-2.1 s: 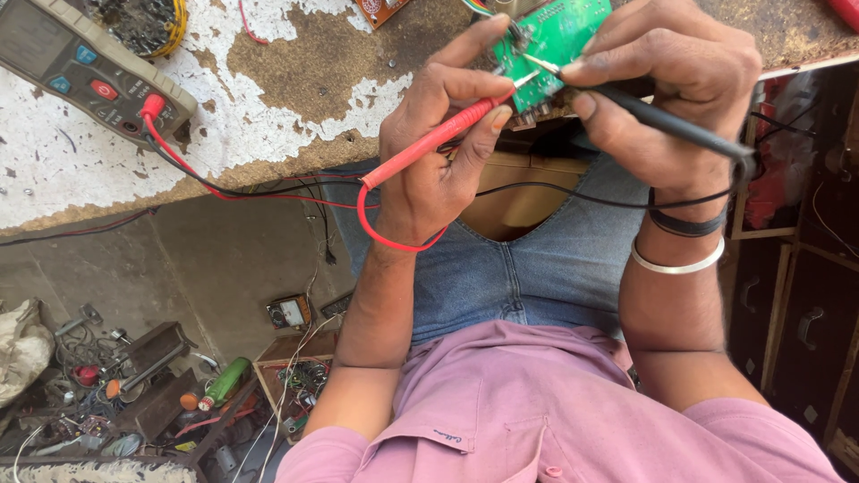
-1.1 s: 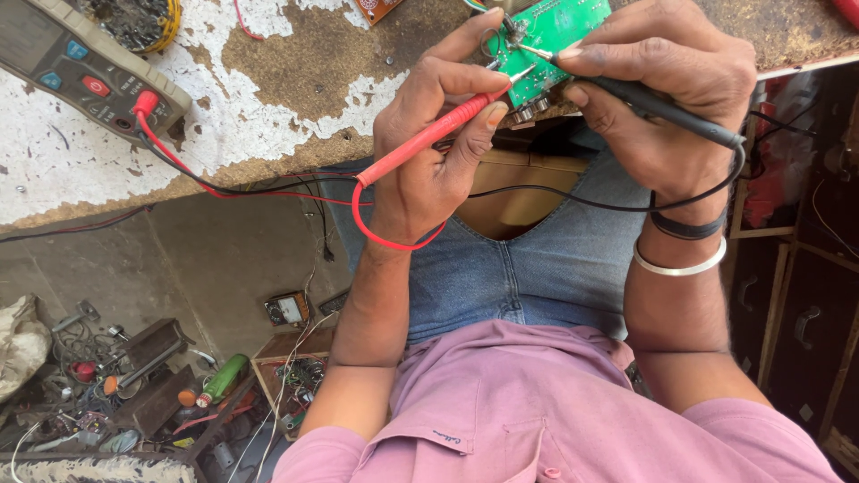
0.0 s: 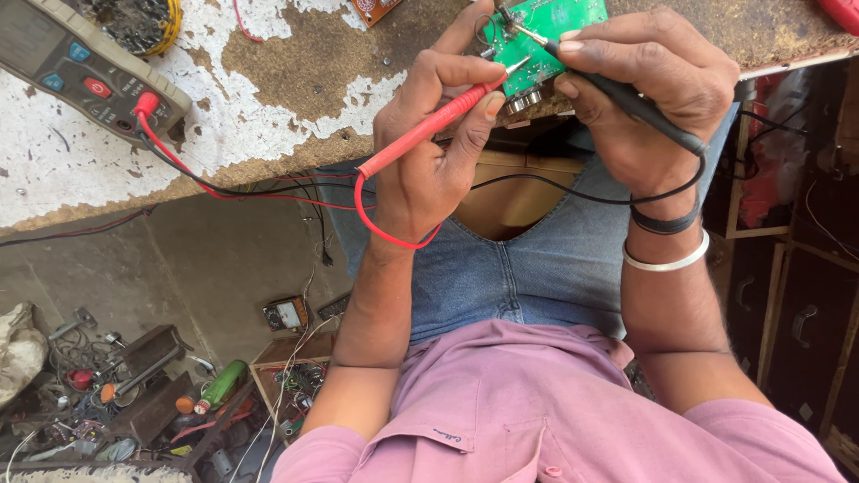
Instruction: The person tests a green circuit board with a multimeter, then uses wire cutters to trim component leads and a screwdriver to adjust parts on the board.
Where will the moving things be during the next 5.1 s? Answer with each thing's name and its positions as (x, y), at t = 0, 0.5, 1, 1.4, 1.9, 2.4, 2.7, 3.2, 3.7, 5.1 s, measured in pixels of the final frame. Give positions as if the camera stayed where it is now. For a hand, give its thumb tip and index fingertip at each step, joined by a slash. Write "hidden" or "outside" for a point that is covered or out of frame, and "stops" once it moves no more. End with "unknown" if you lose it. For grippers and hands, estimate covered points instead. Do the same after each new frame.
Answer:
black multimeter probe: (625, 99) (629, 95) (670, 79) (598, 114) (596, 128) (715, 85) (730, 97) (699, 115) (681, 115) (651, 103)
green circuit board with ribbon cable: (542, 40) (543, 37) (550, 36) (548, 41) (550, 53) (563, 40) (569, 36) (559, 44) (553, 47) (549, 36)
left hand: (498, 96)/(488, 84) (497, 92)/(486, 84) (497, 94)/(483, 86) (496, 104)/(485, 92) (498, 106)/(488, 93) (487, 94)/(479, 78) (487, 93)/(480, 81) (500, 114)/(495, 87) (509, 104)/(498, 85) (492, 106)/(484, 80)
right hand: (551, 86)/(570, 61) (561, 84)/(580, 56) (616, 60)/(640, 17) (556, 144)/(554, 69) (543, 149)/(548, 76) (702, 98)/(681, 3) (693, 57)/(696, 3) (585, 85)/(621, 80) (583, 76)/(610, 78) (572, 81)/(606, 77)

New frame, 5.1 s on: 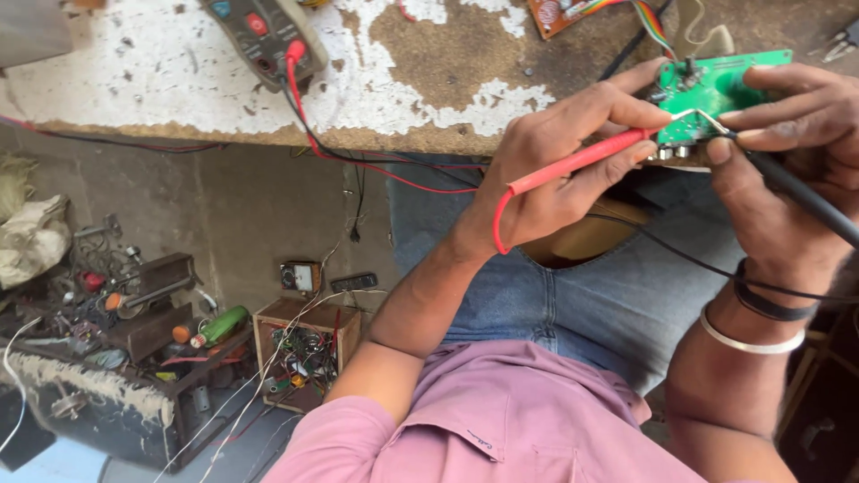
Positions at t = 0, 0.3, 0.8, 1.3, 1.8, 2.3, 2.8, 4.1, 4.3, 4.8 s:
red multimeter probe: (580, 160) (576, 161) (582, 174) (578, 172) (576, 166) (544, 259) (592, 426) outside outside outside
black multimeter probe: (795, 186) (807, 201) (819, 223) (814, 223) (858, 224) (615, 264) (609, 237) (613, 230) (679, 252) outside
green circuit board with ribbon cable: (711, 94) (703, 99) (697, 117) (693, 116) (717, 107) (718, 79) stops
left hand: (646, 148)/(648, 120) (641, 150)/(643, 127) (659, 160)/(664, 132) (659, 162)/(663, 134) (640, 164)/(647, 130) (601, 261)/(617, 240) (608, 472)/(661, 474) outside outside outside
right hand: (715, 143)/(753, 148) (717, 138)/(752, 142) (724, 158)/(765, 164) (723, 156)/(763, 158) (802, 175)/(831, 158) (589, 248)/(591, 240) (581, 229)/(581, 219) (572, 211)/(563, 201) (603, 246)/(582, 233) outside

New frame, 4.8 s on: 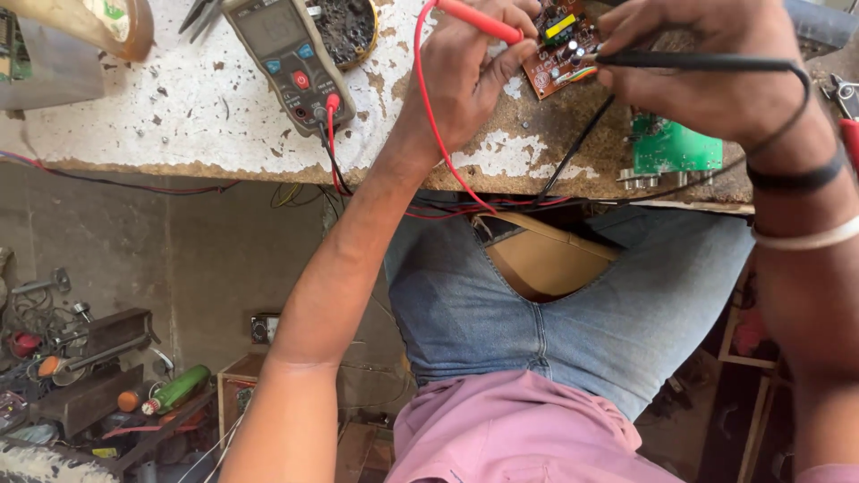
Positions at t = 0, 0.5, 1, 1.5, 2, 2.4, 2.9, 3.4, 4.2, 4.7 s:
red multimeter probe: (479, 20) (490, 26) (512, 26) (510, 29) (509, 23) (503, 23) (521, 23) (517, 32) (540, 29) (534, 30)
black multimeter probe: (691, 60) (650, 61) (655, 35) (644, 41) (650, 47) (683, 45) outside (763, 173) (790, 165) (781, 165)
green circuit board with ribbon cable: (675, 148) (675, 148) (675, 148) (675, 148) (675, 148) (675, 148) (675, 148) (653, 152) (649, 141) (655, 143)
left hand: (533, 46)/(523, 29) (536, 54)/(528, 32) (537, 45)/(522, 30) (534, 53)/(523, 35) (537, 57)/(525, 28) (532, 54)/(522, 29) (564, 43)/(554, 20) (563, 48)/(560, 35) (591, 44)/(596, 21) (585, 43)/(590, 20)
right hand: (606, 76)/(617, 51) (587, 64)/(584, 54) (579, 60)/(583, 43) (580, 63)/(583, 42) (582, 60)/(594, 45) (613, 49)/(634, 42) outside/(839, 82) (686, 138)/(726, 110) (725, 109)/(775, 96) (723, 106)/(758, 93)

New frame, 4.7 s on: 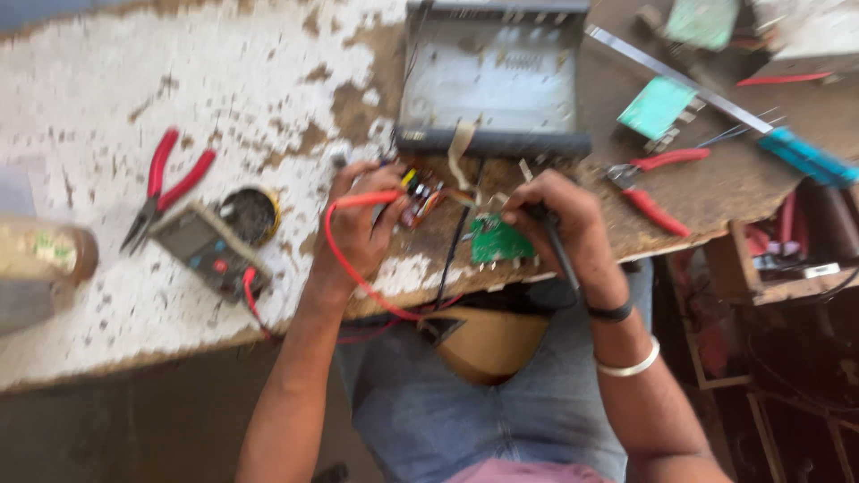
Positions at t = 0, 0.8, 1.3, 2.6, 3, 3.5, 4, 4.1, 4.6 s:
red multimeter probe: (366, 200) (364, 199) (386, 239) (400, 277) (409, 285) (414, 288) (409, 281) stops
black multimeter probe: (556, 241) (538, 229) (535, 233) (525, 261) (528, 266) (527, 265) (531, 264) stops
green circuit board with ribbon cable: (501, 239) (505, 248) (500, 286) (497, 276) stops
left hand: (405, 197)/(401, 184) (400, 198)/(392, 185) (416, 212)/(406, 191) (421, 254)/(421, 230) (422, 254)/(425, 232) (422, 253)/(423, 225) (421, 251)/(415, 219) (419, 252)/(419, 220) (418, 254)/(422, 224)
right hand: (505, 214)/(517, 203) (486, 211)/(500, 200) (492, 235)/(506, 210) (475, 259)/(486, 228) (479, 260)/(490, 232) (487, 260)/(491, 232) (495, 263)/(498, 235) stops

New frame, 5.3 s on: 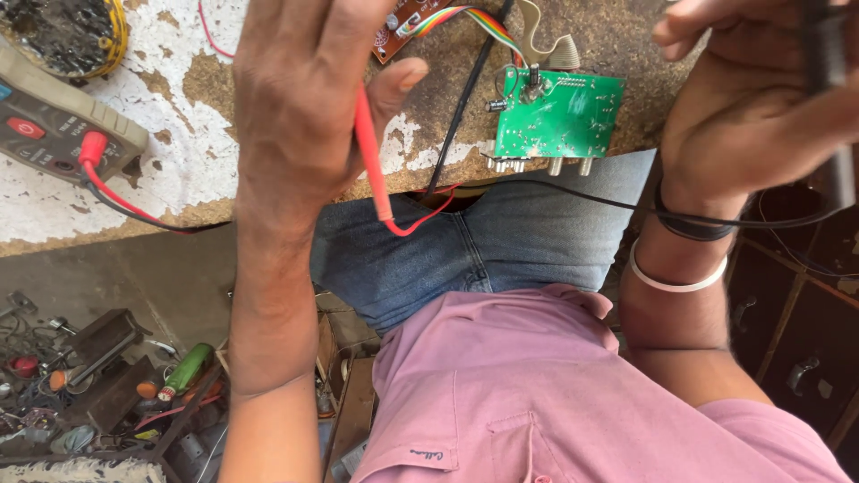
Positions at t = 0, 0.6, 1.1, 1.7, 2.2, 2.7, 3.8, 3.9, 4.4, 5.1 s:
red multimeter probe: (368, 145) (470, 214) (490, 189) (486, 202) (495, 188) (495, 190) (491, 192) (485, 198) (475, 209) (483, 207)
black multimeter probe: (829, 94) (831, 54) (804, 128) (707, 186) (636, 182) (821, 73) hidden hidden hidden hidden
green circuit board with ribbon cable: (558, 115) (558, 115) (554, 87) (552, 99) (558, 86) (554, 89) (549, 88) (540, 95) (534, 119) (541, 117)
red-handled wire cutters: outside outside outside outside outside outside (852, 53) outside (584, 244) (635, 206)
left hand: (412, 78)/outside (556, 206)/(498, 57) (522, 152)/(499, 30) (506, 160)/(506, 15) (525, 147)/(524, 12) (533, 149)/(517, 12) (532, 153)/(512, 24) (514, 153)/(510, 31) (485, 158)/(498, 73) (484, 167)/(507, 70)
right hand: (851, 114)/(742, 10) outside/(765, 14) (712, 84)/(700, 61) (597, 161)/(641, 129) (554, 147)/(609, 138) (825, 63)/outside (812, 106)/outside (830, 160)/(809, 114) (618, 245)/(556, 268) (642, 220)/(649, 187)

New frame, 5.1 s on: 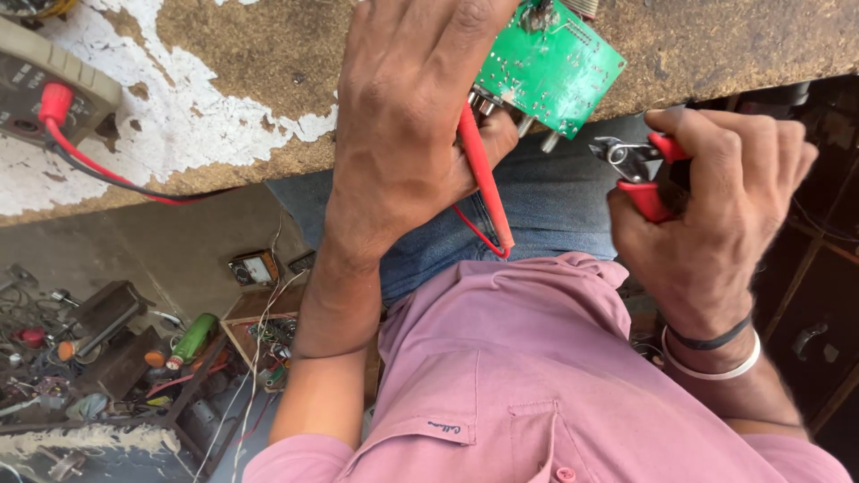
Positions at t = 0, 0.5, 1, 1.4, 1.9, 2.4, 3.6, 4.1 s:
red-handled wire cutters: (651, 169) (629, 158) (623, 158) (621, 159) (655, 199) (511, 336) (630, 171) (623, 168)
right hand: (658, 185)/(668, 146) (650, 190)/(652, 150) (646, 172)/(646, 146) (649, 155)/(648, 148) (628, 238)/(625, 196) (499, 388)/(477, 334) (610, 185)/(625, 146) (622, 183)/(614, 148)

